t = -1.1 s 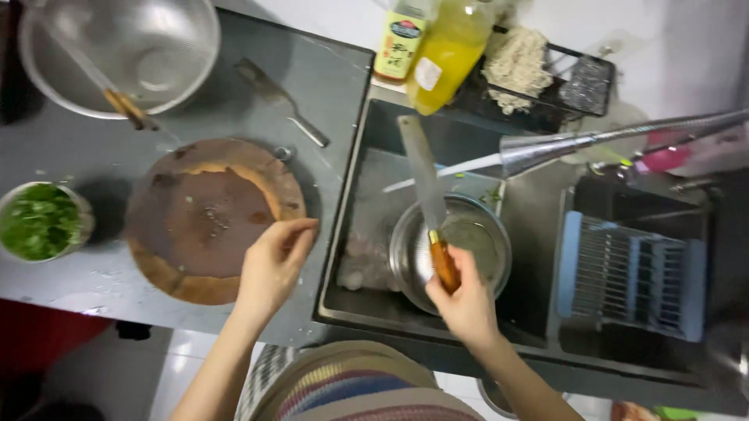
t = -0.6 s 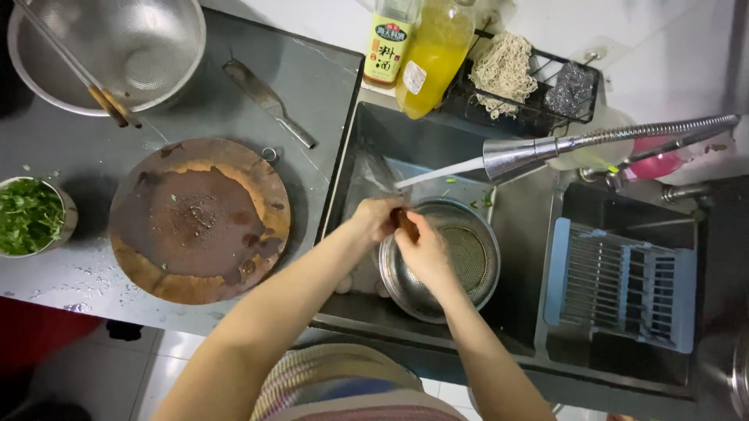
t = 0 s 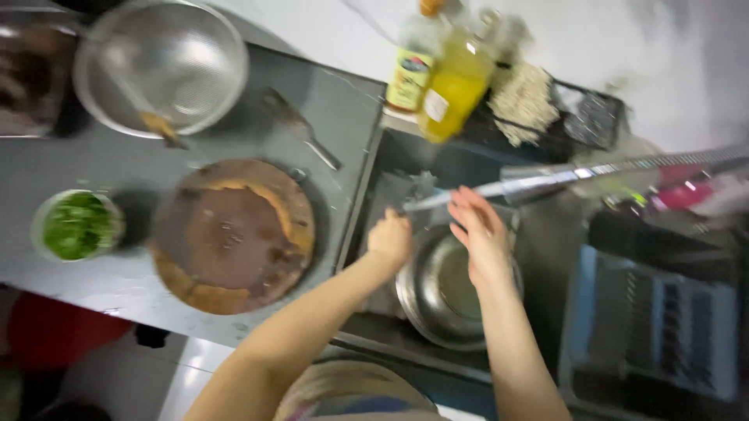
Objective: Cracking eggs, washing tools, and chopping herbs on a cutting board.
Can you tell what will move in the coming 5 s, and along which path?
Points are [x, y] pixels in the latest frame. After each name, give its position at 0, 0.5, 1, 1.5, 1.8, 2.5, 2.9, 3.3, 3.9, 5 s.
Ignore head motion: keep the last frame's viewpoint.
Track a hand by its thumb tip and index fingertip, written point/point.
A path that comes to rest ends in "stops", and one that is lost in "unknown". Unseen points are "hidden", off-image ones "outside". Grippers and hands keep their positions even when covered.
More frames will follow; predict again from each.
wooden-handled cleaver: [396, 201] [441, 261] [288, 60] [120, 89] stops
round wooden cutting board: [232, 236] [232, 236] [232, 236] [232, 236] [198, 204] [204, 255] [398, 177] [447, 156] [445, 161] [451, 165]
flexible chrome faucet sprayer: [573, 174] [573, 174] [573, 174] [573, 174] [573, 174] [573, 174] [573, 174] [573, 174] [586, 101] [676, 59]
left hand: [405, 232]/[400, 227] [422, 276]/[411, 263] [233, 255]/[212, 235] [183, 271]/[160, 261] [191, 261]/[187, 250] [168, 277]/[155, 258] [353, 220]/[369, 231] [403, 183]/[407, 181] [408, 186]/[406, 186] [413, 205]/[402, 194]
right hand: [467, 207]/[464, 192] [435, 302]/[456, 268] [286, 120]/[277, 82] [333, 156]/[332, 150] [292, 137]/[304, 131] [314, 208]/[322, 201] [468, 194]/[471, 196] [495, 144]/[524, 129] [509, 124]/[511, 116] [443, 184]/[440, 163]

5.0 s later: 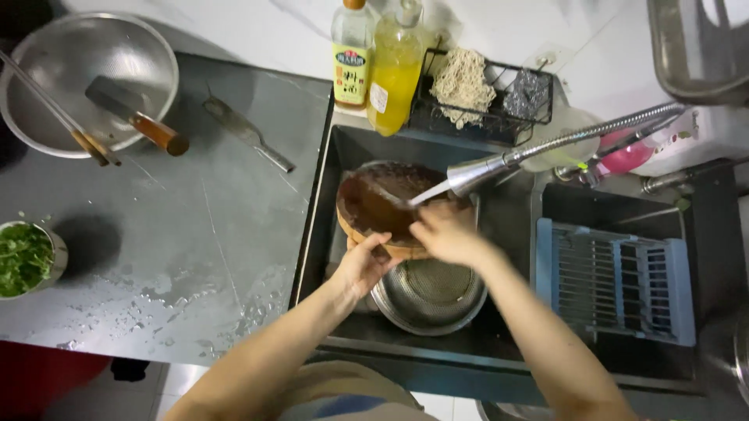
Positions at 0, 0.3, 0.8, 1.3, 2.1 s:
round wooden cutting board: [400, 209] [396, 220] [431, 246] [449, 235] [496, 242]
flat metal scraper: [248, 134] [248, 134] [248, 134] [248, 134] [381, 148]
left hand: [384, 238]/[378, 226] [385, 248]/[367, 230] [403, 262]/[395, 244] [415, 245]/[420, 239] [375, 183]/[363, 166]
right hand: [413, 220]/[416, 198] [390, 194]/[389, 177] [413, 222]/[419, 203] [511, 258]/[500, 257] [558, 284]/[549, 280]

